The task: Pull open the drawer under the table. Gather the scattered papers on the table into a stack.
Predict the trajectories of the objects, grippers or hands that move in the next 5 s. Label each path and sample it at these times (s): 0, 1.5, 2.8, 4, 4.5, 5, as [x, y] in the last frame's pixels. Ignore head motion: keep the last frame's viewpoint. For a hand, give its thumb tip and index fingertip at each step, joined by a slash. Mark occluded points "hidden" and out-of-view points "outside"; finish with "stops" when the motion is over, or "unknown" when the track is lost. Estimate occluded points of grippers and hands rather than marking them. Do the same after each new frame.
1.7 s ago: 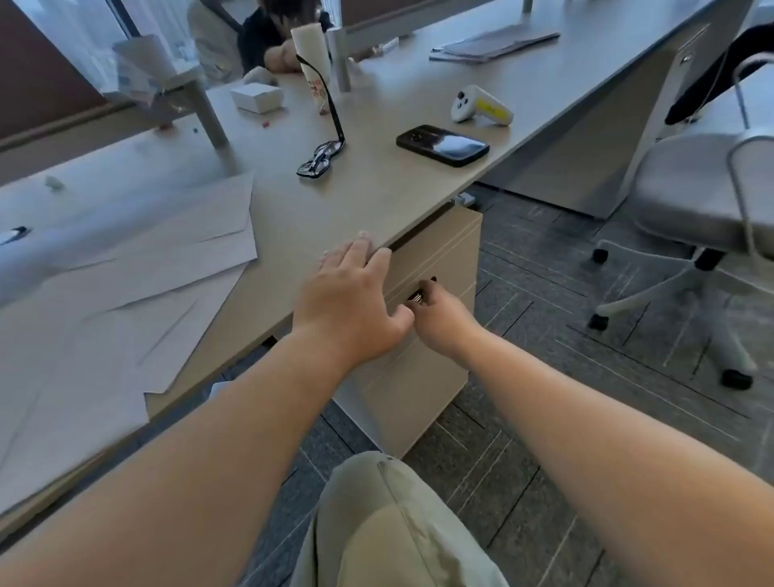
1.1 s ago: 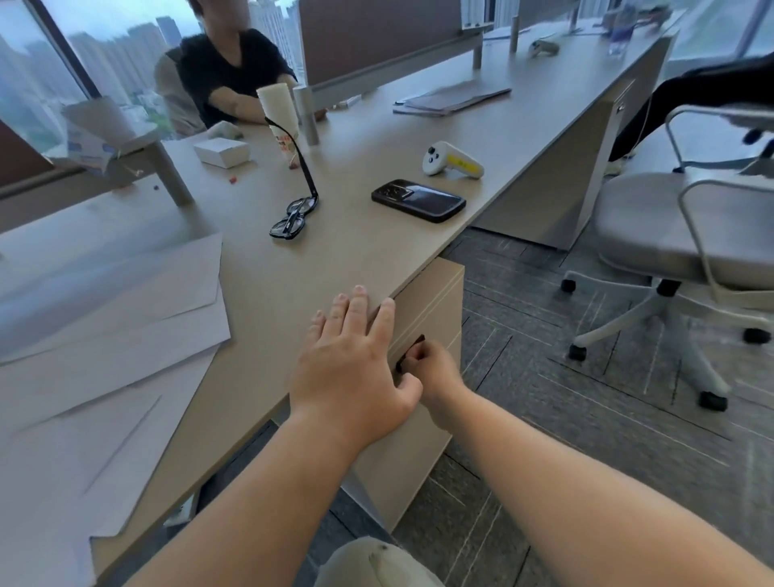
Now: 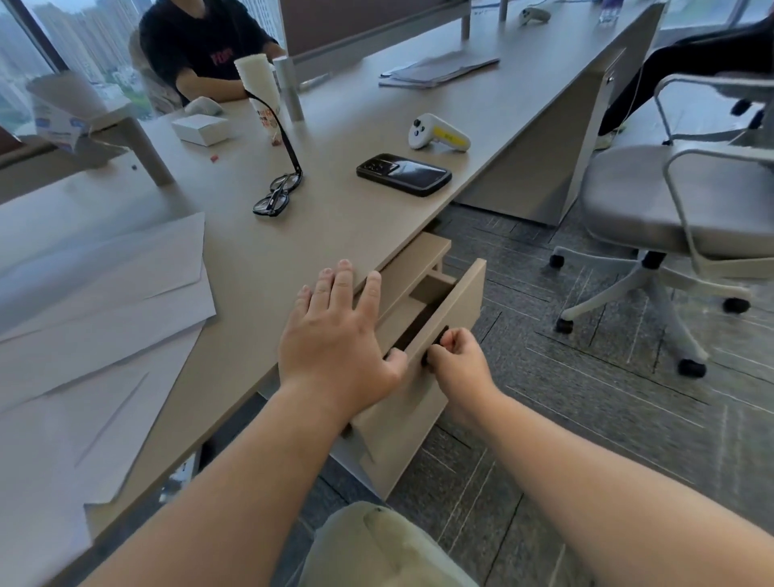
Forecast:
light wooden drawer: [429, 329] [522, 436] [293, 402] hidden hidden hidden
stack of white paper sheets: [27, 496] [27, 496] [27, 496] outside outside outside
left hand: [401, 342]/[372, 263] [380, 373]/[346, 302] outside outside outside outside
right hand: [430, 355]/[437, 349] [553, 520]/[607, 538] outside outside outside outside

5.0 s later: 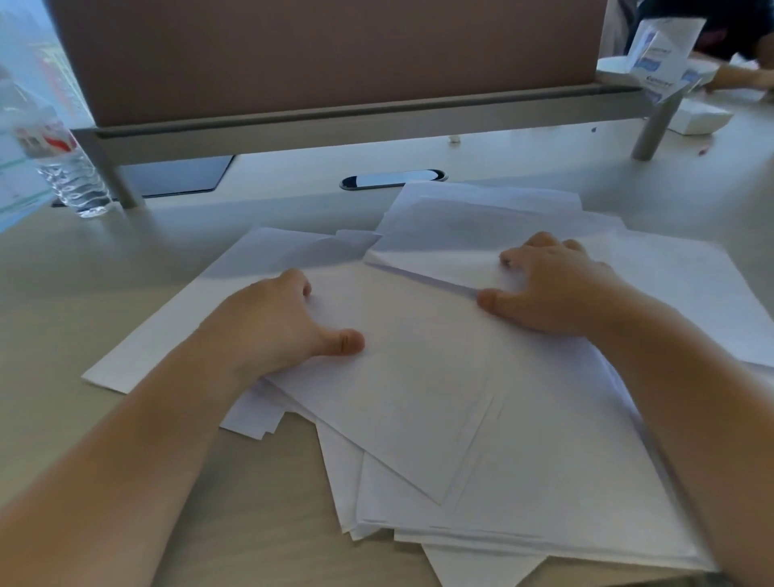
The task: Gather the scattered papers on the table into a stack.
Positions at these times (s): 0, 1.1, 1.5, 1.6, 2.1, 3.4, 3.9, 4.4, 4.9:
stack of white paper sheets: [393, 363] [397, 371] [402, 358] [402, 357] [393, 363] [444, 205] [399, 301] [360, 285] [384, 308]
white paper sheet: [484, 252] [436, 299] [425, 311] [418, 315] hidden hidden hidden hidden hidden
white paper sheet: hidden hidden hidden hidden hidden hidden [595, 302] [568, 311] [557, 310]
left hand: [369, 339]/[309, 292] [375, 347]/[342, 284] [381, 349]/[334, 313] [387, 340]/[340, 305] [306, 225]/[336, 259] [298, 233]/[289, 247] [342, 295]/[340, 280] [295, 274]/[295, 263] [311, 283]/[316, 280]
right hand: [478, 295]/[502, 257] [489, 257]/[496, 246] [487, 287]/[533, 263] [480, 290]/[517, 271] [455, 289]/[469, 290] [516, 234]/[515, 220] [455, 279]/[447, 265] [479, 296]/[504, 256] [491, 284]/[533, 241]

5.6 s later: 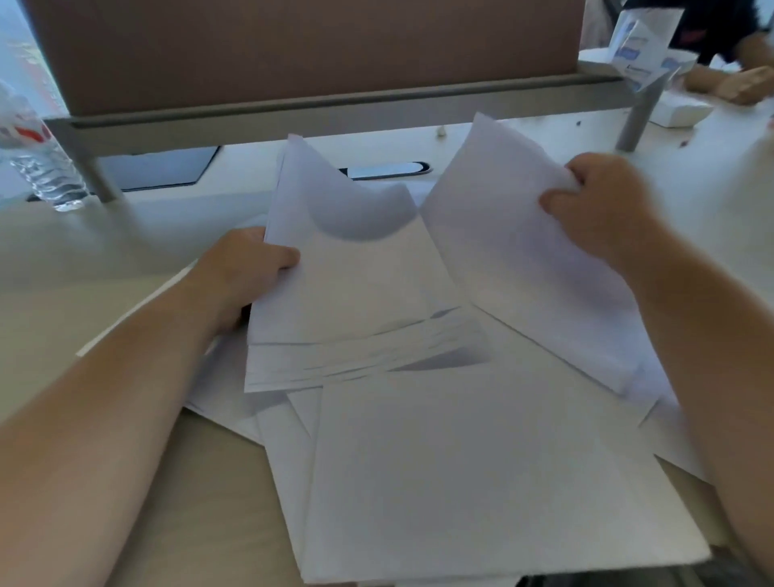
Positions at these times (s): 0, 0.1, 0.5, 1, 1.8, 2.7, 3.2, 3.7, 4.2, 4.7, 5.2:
stack of white paper sheets: [357, 278] [350, 267] [342, 271] [368, 288] [387, 282] [382, 282] [382, 284] [354, 263] [358, 256] [365, 268] [366, 260]
white paper sheet: [538, 248] [530, 226] [508, 180] [365, 291] hidden hidden hidden hidden hidden hidden hidden
white paper sheet: hidden hidden hidden hidden hidden [526, 323] [509, 318] [483, 318] [502, 272] [476, 280] [484, 249]
left hand: [299, 257]/[306, 255] [295, 252]/[300, 250] [278, 260]/[287, 253] [300, 249]/[310, 267] [322, 265]/[314, 255] [311, 264]/[317, 259] [312, 264]/[318, 260] [285, 245]/[291, 249] [285, 244]/[299, 237] [283, 250]/[291, 252] [286, 250]/[298, 250]
right hand: [545, 194]/[559, 199] [570, 172]/[572, 178] [573, 165]/[555, 160] [450, 266]/[432, 263] [446, 246]/[432, 221] [486, 256]/[519, 228] [470, 259]/[485, 215] [479, 285]/[465, 279] [552, 172]/[539, 176] [495, 228]/[472, 231] [502, 186]/[487, 203]

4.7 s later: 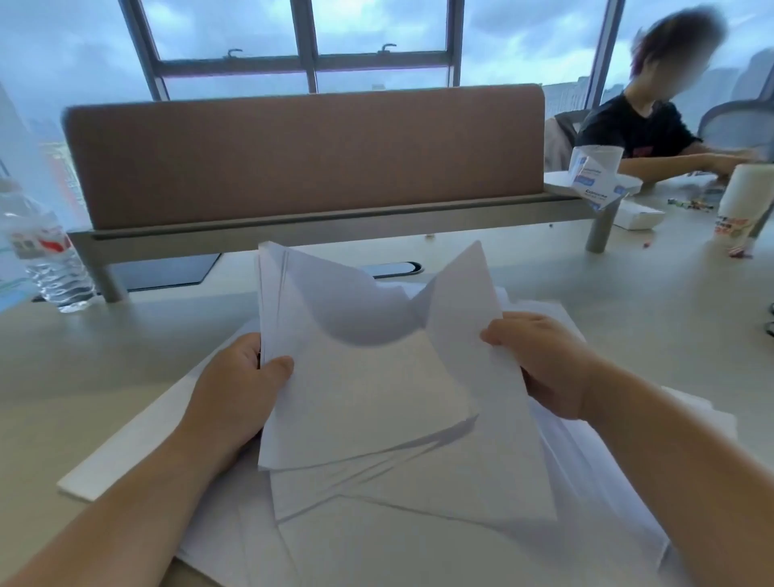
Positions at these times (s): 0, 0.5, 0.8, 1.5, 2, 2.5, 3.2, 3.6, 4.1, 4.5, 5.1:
stack of white paper sheets: [363, 375] [364, 368] [353, 380] [363, 374] [365, 370] [376, 381] [386, 392] [385, 390] [377, 380] [368, 369] [378, 375]
white paper sheet: [472, 387] [477, 357] [428, 354] [473, 356] [489, 274] [489, 218] [389, 386] hidden hidden hidden hidden
left hand: [284, 360]/[291, 361] [287, 361]/[298, 360] [290, 361]/[294, 366] [285, 357]/[293, 359] [285, 358]/[290, 363] [298, 365]/[297, 375] [292, 341]/[271, 376] [299, 348]/[283, 379] [296, 363]/[299, 362] [287, 356]/[289, 363] [292, 355]/[290, 365]
right hand: [486, 339]/[465, 341] [490, 301]/[477, 316] [450, 346]/[424, 333] [478, 317]/[456, 336] [527, 271]/[509, 276] [556, 250]/[530, 249] [455, 365]/[436, 368] [449, 368]/[430, 368] [460, 335]/[451, 326] [490, 365]/[537, 347] [480, 337]/[500, 299]

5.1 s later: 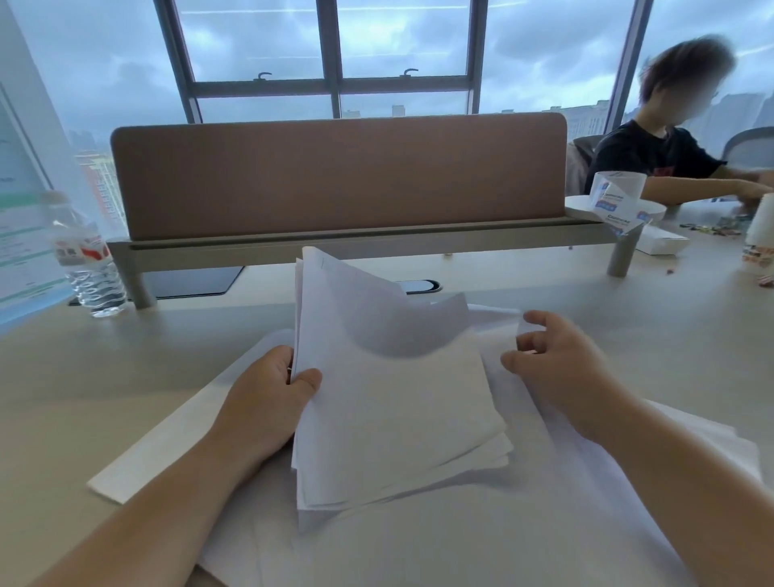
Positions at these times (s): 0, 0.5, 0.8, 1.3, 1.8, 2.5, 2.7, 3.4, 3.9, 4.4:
stack of white paper sheets: [397, 393] [397, 391] [399, 395] [403, 395] [377, 404] [375, 398] [367, 374] [367, 375] [355, 365] [359, 366]
white paper sheet: [496, 339] [470, 335] [477, 328] [507, 216] [360, 335] [372, 374] [359, 332] hidden hidden hidden
left hand: [313, 369]/[311, 379] [314, 365]/[310, 374] [312, 365]/[311, 372] [315, 369]/[310, 381] [317, 374]/[320, 386] [320, 387]/[320, 379] [289, 375]/[302, 360] [281, 376]/[298, 367] [278, 367]/[288, 358] [282, 369]/[291, 361]
right hand: [500, 360]/[520, 322] [503, 358]/[497, 340] [529, 325]/[522, 322] [489, 335]/[471, 296] [448, 406]/[431, 415] [450, 396]/[443, 425] [473, 385]/[458, 359] [475, 443]/[477, 409] [523, 339]/[530, 355] [501, 365]/[503, 356]

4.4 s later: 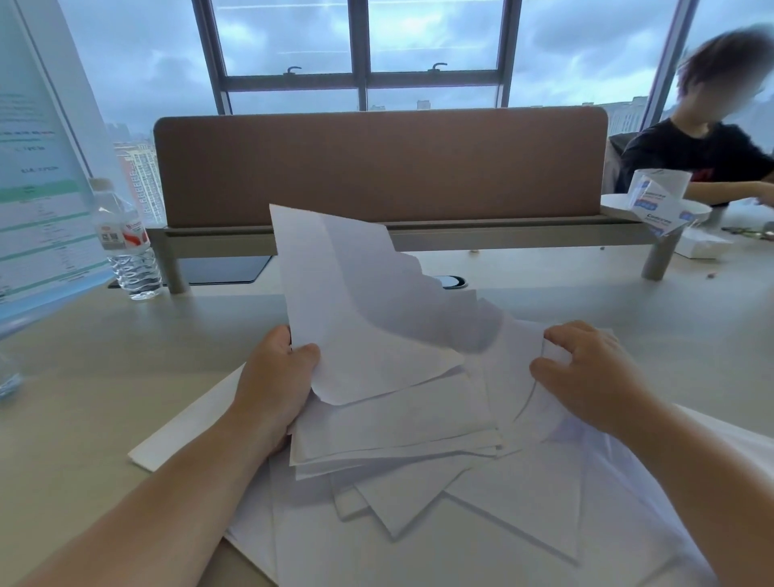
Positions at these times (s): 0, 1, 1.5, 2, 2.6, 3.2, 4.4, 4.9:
stack of white paper sheets: [387, 357] [389, 360] [373, 382] [382, 383] [422, 370] [410, 366] [451, 332] [428, 362]
white paper sheet: [502, 393] [499, 305] [423, 358] [425, 347] [434, 364] hidden hidden hidden
left hand: [312, 356]/[321, 349] [313, 351]/[321, 344] [324, 356]/[331, 364] [332, 353]/[338, 355] [339, 363]/[354, 343] [342, 370]/[348, 344] [362, 360]/[360, 356] [363, 353]/[366, 350]
right hand: [532, 363]/[533, 355] [571, 319]/[556, 300] [525, 331]/[499, 338] [527, 370]/[494, 379] [512, 397]/[508, 336] [494, 406]/[470, 358] [522, 351]/[514, 331] [532, 376]/[566, 353]

